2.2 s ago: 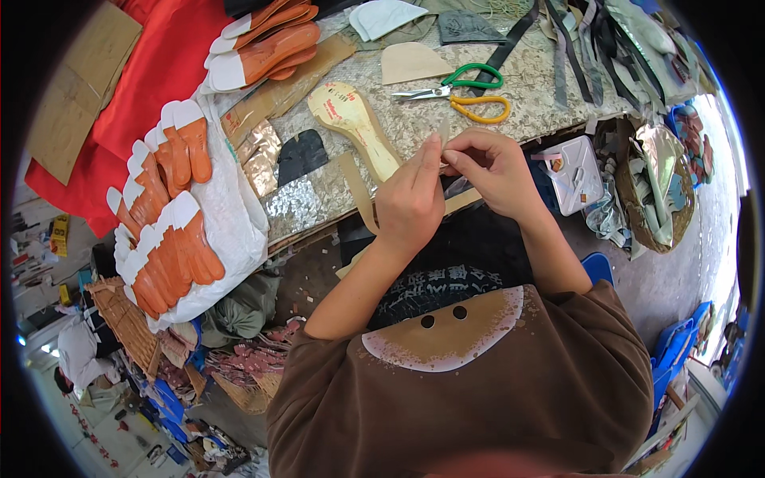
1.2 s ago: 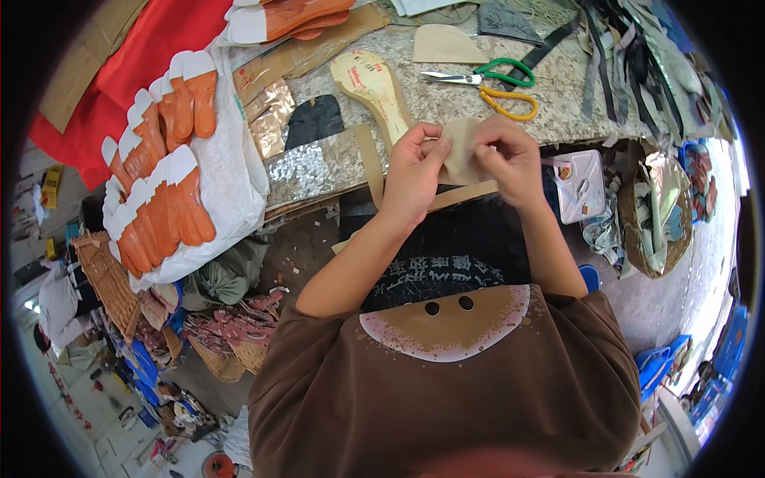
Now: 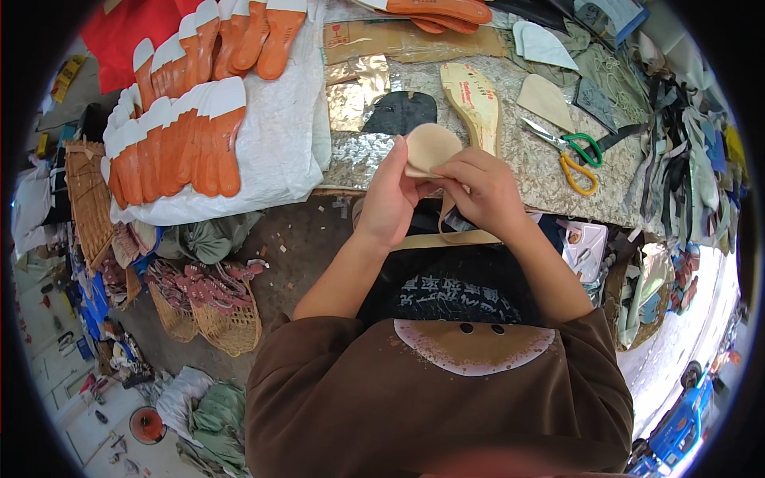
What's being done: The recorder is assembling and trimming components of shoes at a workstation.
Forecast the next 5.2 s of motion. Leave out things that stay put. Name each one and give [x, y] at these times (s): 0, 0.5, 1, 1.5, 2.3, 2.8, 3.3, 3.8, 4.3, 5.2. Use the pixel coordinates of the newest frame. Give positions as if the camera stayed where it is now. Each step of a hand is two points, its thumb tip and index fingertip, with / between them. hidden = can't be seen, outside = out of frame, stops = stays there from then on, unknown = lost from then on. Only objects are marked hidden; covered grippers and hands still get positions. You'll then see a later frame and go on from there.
beige half-round toe piece: [430, 149] [441, 165] [382, 141] [360, 118] [360, 118] [360, 118] [360, 118] [360, 118] [360, 118] [400, 118]
beige half-round toe piece: hidden [513, 143] [477, 79] [414, 146] [456, 170] [457, 188] [462, 213] [466, 215] [336, 149] [310, 149]
translucent backing film: hidden hidden hidden hidden hidden hidden hidden [477, 190] [558, 248] hidden
left hand: [399, 139]/[434, 137] [414, 156]/[425, 146] [355, 141]/[360, 135] [420, 187]/[391, 138] [453, 170]/[452, 153] [454, 178]/[456, 165] [452, 169]/[457, 169] [458, 172]/[461, 176] [314, 123]/[319, 127] [414, 142]/[407, 110]
right hand: [448, 181]/[443, 169] [520, 151]/[518, 142] [478, 98]/[481, 80] [439, 136]/[429, 124] [476, 169]/[484, 153] [479, 178]/[482, 166] [476, 182]/[482, 173] [489, 198]/[494, 189] [570, 247]/[572, 242] [540, 102]/[561, 82]

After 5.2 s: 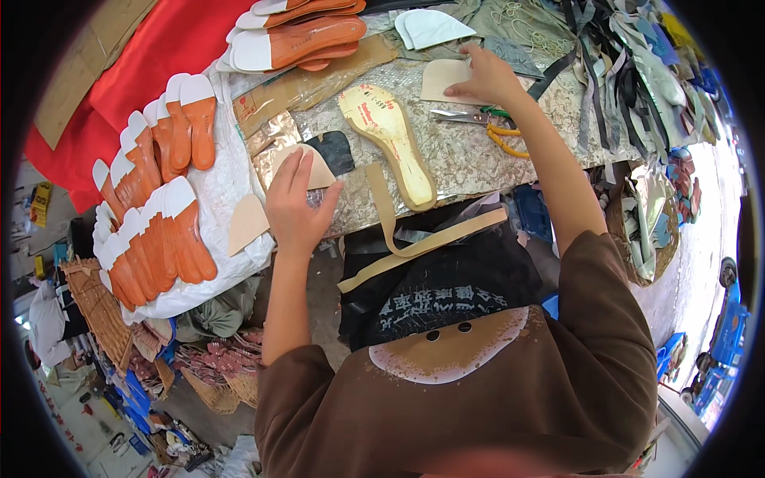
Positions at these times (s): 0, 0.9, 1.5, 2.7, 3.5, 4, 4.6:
beige half-round toe piece: [446, 80] [443, 203] [429, 209] [421, 176] [426, 182] [431, 186] [425, 220]
left hand: [333, 180]/[314, 155] [422, 197]/[425, 169] [418, 199]/[421, 187] [408, 208]/[417, 184] [410, 217]/[422, 191] [417, 219]/[427, 195] [405, 197]/[410, 193]
right hand: [450, 82]/[464, 51] [439, 175]/[431, 164] [434, 190]/[426, 168] [434, 207]/[424, 202] [436, 212]/[430, 209] [436, 211]/[433, 213] [453, 221]/[455, 218]

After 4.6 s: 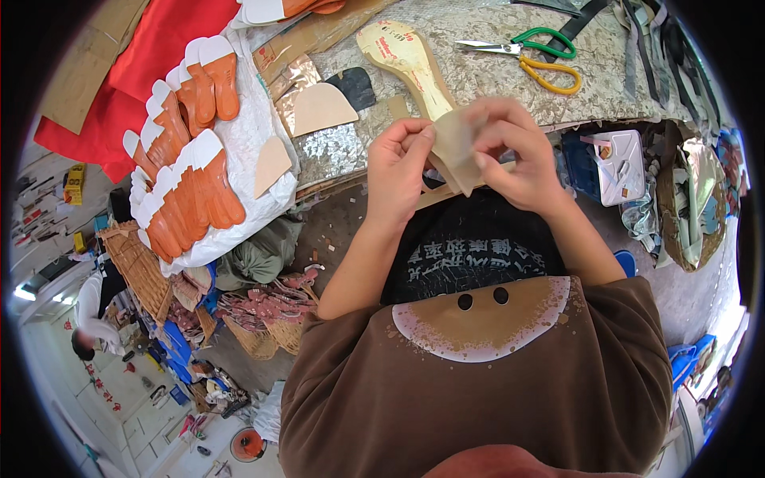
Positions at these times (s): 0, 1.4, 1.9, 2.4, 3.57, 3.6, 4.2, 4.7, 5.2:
beige half-round toe piece: hidden hidden hidden hidden [373, 156] [368, 159] [333, 92] stops
beige half-round toe piece: [452, 155] [417, 109] [411, 114] [402, 130] [382, 141] [385, 133] [328, 161] [376, 166] [370, 157]
left hand: [427, 130]/[434, 125] [348, 132]/[417, 87] [321, 149]/[419, 89] [378, 134]/[403, 115] [340, 162]/[367, 145] [330, 167]/[355, 148] [326, 187]/[306, 155] [352, 170]/[363, 149] [370, 158]/[378, 140]
right hand: [480, 155]/[482, 152] [422, 126]/[423, 125] [417, 133]/[421, 132] [408, 134]/[412, 137] [387, 140]/[392, 144] [395, 124]/[397, 129] [335, 150]/[334, 148] [388, 136]/[378, 129] [409, 181]/[389, 174]

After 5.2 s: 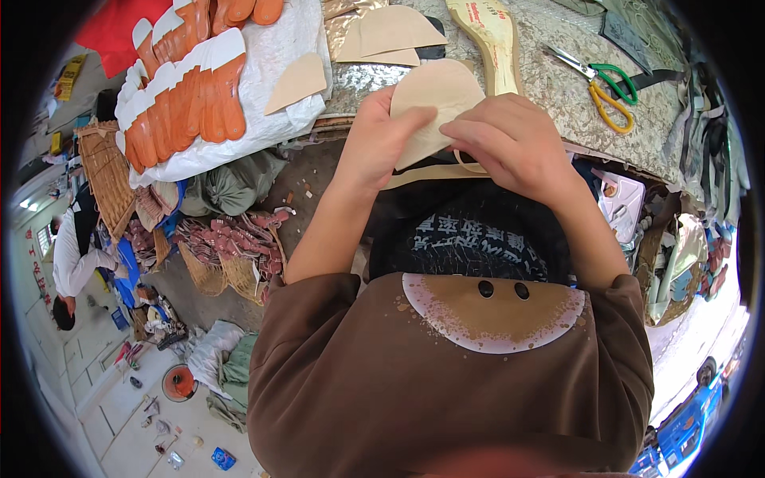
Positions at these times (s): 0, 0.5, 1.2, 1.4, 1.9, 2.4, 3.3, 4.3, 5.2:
beige half-round toe piece: [435, 105] [459, 72] [466, 101] [465, 100] [491, 91] [480, 86] [482, 83] [492, 124] [460, 101]
translucent backing film: hidden hidden hidden hidden hidden hidden hidden [570, 140] [607, 152]
left hand: [432, 107]/[443, 92] [452, 103]/[457, 92] [452, 111]/[454, 87] [441, 107]/[441, 84] [464, 109]/[457, 74] [460, 118]/[451, 77] [476, 136]/[462, 80] [476, 120]/[480, 109] [450, 98]/[446, 81]
right hand: [468, 145]/[459, 129] [473, 106]/[484, 99] [495, 104]/[496, 100] [539, 117]/[536, 111] [498, 122]/[504, 115] [491, 115]/[495, 110] [491, 119]/[493, 111] [603, 147]/[594, 151] [627, 156]/[627, 158]

